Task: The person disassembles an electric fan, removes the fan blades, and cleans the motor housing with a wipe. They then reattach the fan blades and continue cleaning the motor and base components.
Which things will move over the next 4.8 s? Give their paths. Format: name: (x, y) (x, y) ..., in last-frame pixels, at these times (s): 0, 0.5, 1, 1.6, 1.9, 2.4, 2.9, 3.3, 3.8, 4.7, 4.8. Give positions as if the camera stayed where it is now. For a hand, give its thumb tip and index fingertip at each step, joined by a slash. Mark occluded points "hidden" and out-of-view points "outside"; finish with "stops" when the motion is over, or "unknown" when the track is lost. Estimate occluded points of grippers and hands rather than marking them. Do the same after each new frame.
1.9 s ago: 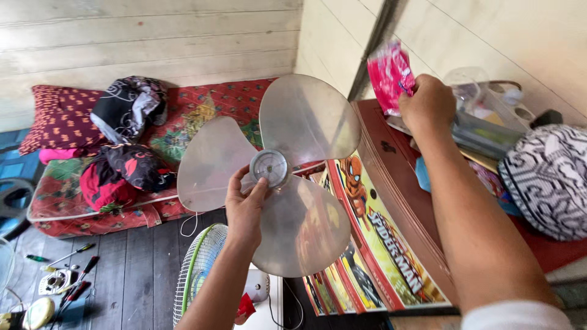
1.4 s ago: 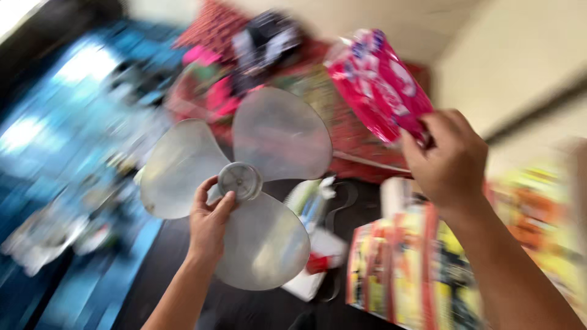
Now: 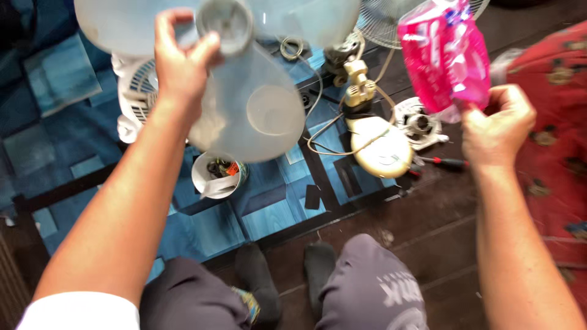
translucent three-blade fan propeller: (225, 26) (224, 75) (115, 163) (136, 229) (122, 219) (151, 226) (239, 228) (307, 221) (304, 206) (285, 230) (280, 242)
pink pack of wipes: (445, 57) (406, 73) (339, 146) (288, 183) (282, 190) (284, 194) (496, 206) (482, 210) (511, 213) (466, 199) (466, 199)
white wipe: hidden hidden hidden hidden hidden (287, 190) (511, 205) (491, 215) (532, 220) (471, 238) (449, 236)
left hand: (215, 40)/(190, 16) (215, 79)/(191, 67) (93, 171)/(74, 175) (134, 233)/(120, 233) (120, 224)/(106, 221) (148, 232)/(135, 229) (226, 232)/(216, 218) (292, 208)/(298, 196) (289, 199)/(294, 188) (270, 211)/(270, 199) (265, 220)/(263, 208)
right hand: (461, 97)/(476, 104) (428, 92)/(443, 90) (385, 148)/(384, 133) (308, 195)/(313, 186) (299, 190)/(305, 185) (289, 193)/(291, 189) (516, 212)/(521, 210) (504, 216)/(511, 214) (563, 235)/(565, 233) (506, 207)/(489, 203) (468, 215)/(458, 203)

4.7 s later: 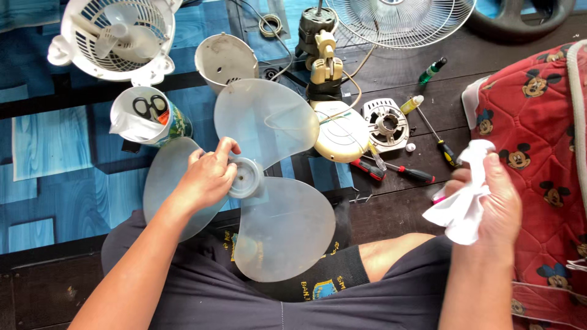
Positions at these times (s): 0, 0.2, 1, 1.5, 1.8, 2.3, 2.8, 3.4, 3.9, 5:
translucent three-blade fan propeller: (243, 178) (237, 182) (192, 157) (241, 144) (241, 140) (273, 139) outside outside stops
white wipe: (463, 200) (437, 196) (411, 74) (394, 64) (375, 84) (366, 112) (463, 60) (413, 45) (367, 114) (361, 144)
fan motor with cream base: (326, 87) (326, 87) (326, 87) (326, 87) (326, 87) (326, 87) (326, 87) (326, 87) (321, 84) (308, 95)
left hand: (231, 166)/(234, 152) (222, 171)/(222, 156) (160, 160)/(150, 146) (227, 134)/(220, 125) (230, 129)/(226, 120) (261, 117)/(262, 102) (244, 74)/(237, 65) (314, 94)/(290, 90) (323, 84)/(293, 82) (324, 94)/(315, 87)
right hand: (503, 156)/(483, 155) (460, 165)/(448, 153) (410, 60)/(412, 34) (395, 60)/(390, 50) (369, 72)/(370, 70) (355, 88)/(346, 94) (475, 34)/(465, 39) (421, 35)/(416, 36) (362, 93)/(366, 101) (376, 132)/(377, 117)

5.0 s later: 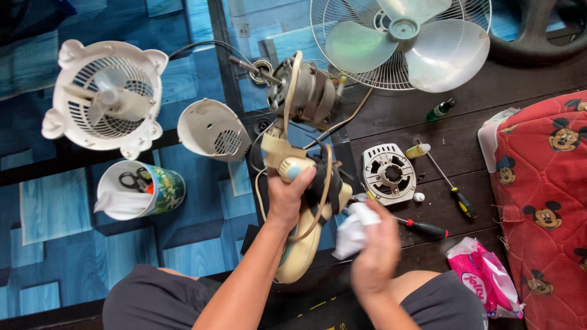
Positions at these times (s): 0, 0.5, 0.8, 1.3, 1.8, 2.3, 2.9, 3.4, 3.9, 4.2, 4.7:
white wipe: (353, 230) (292, 254) (297, 290) (299, 276) (267, 294) (308, 270) (288, 295) (299, 265) (267, 268) (279, 282) (300, 276)
fan motor with cream base: (298, 165) (285, 239) (274, 248) (286, 247) (289, 244) (292, 247) (272, 256) (287, 246) (289, 243) (284, 241) (274, 253)
left hand: (312, 171)/(304, 158) (285, 270)/(293, 227) (281, 290)/(291, 234) (296, 298)/(299, 247) (299, 294)/(305, 247) (298, 293)/(303, 249) (255, 280)/(287, 237) (266, 267)/(296, 232) (244, 253)/(303, 240) (244, 249)/(290, 231) (237, 254)/(293, 234)
right hand: (369, 219)/(371, 197) (302, 265)/(301, 257) (310, 297)/(312, 291) (299, 298)/(291, 292) (272, 305)/(268, 299) (320, 271)/(324, 265) (305, 299)/(301, 290) (305, 280)/(305, 276) (280, 300)/(267, 282) (292, 307)/(281, 300) (316, 270)/(317, 261)

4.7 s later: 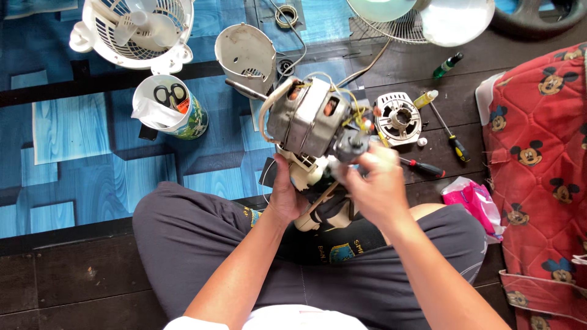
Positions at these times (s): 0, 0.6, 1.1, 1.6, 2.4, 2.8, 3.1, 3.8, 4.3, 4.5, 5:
white wipe: (334, 171) (325, 165) (326, 160) (327, 157) (329, 159) (313, 166) (320, 169) (310, 169) (315, 170) (310, 168) (348, 173)
fan motor with cream base: (307, 156) (307, 156) (302, 163) (288, 164) (283, 165) (293, 151) (311, 146) (333, 145) (334, 143) (340, 145) (334, 153)
left hand: (273, 155)/(320, 148) (277, 156)/(318, 149) (293, 160)/(317, 162) (285, 158)/(311, 168) (276, 155)/(311, 162) (283, 146)/(305, 151) (283, 132)/(325, 146) (285, 148)/(328, 144) stops
right hand: (349, 164)/(350, 156) (328, 176)/(322, 167) (327, 169)/(325, 163) (326, 157)/(326, 151) (330, 157)/(324, 152) (316, 172)/(312, 164) (331, 169)/(326, 158) (315, 177)/(314, 168) (319, 182)/(313, 170) (318, 187)/(309, 171) (349, 185)/(348, 177)

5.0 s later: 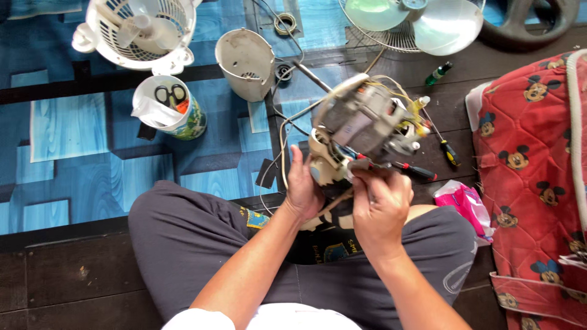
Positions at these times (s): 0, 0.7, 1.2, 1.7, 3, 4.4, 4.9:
white wipe: (354, 170) hidden hidden hidden (309, 166) hidden (344, 123)
fan motor with cream base: (339, 151) (317, 150) (305, 152) (313, 150) (280, 157) (305, 153) (299, 153)
left hand: (290, 144)/(337, 144) (283, 139)/(330, 150) (275, 146)/(308, 151) (324, 203)/(312, 159) (279, 188)/(301, 169) (307, 189)/(311, 161) (292, 187)/(304, 168)
right hand: (355, 182)/(355, 174) (328, 160)/(328, 154) (326, 157)/(325, 157) (330, 169)/(325, 161) (318, 176)/(313, 160) (319, 172)/(320, 168) (352, 120)/(343, 117)

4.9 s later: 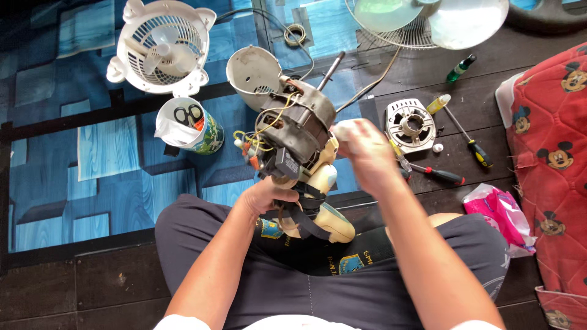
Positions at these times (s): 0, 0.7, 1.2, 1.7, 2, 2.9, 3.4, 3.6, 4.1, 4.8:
white wipe: (343, 132) (351, 132) (344, 141) (350, 147) (330, 150) (338, 161) (338, 142) (343, 153) (347, 151) (365, 136)
fan motor with cream base: (303, 163) (314, 154) (298, 159) (305, 162) (302, 157) (296, 162) (298, 159) (300, 161) (299, 162) (314, 173)
left hand: (296, 198)/(309, 178) (319, 195)/(315, 162) (290, 199)/(303, 155) (293, 203)/(307, 158) (297, 191)/(308, 151) (283, 193)/(301, 156) (290, 195)/(304, 160) (292, 201)/(306, 158) (291, 203)/(305, 157) (302, 206)/(318, 170)
right hand: (351, 128)/(342, 126) (352, 127)/(344, 125) (344, 138)/(340, 137) (347, 155)/(352, 150) (327, 159)/(327, 151) (337, 170)/(339, 164) (343, 150)/(344, 148) (344, 147)/(340, 143) (348, 150)/(343, 145) (335, 153)/(337, 140)

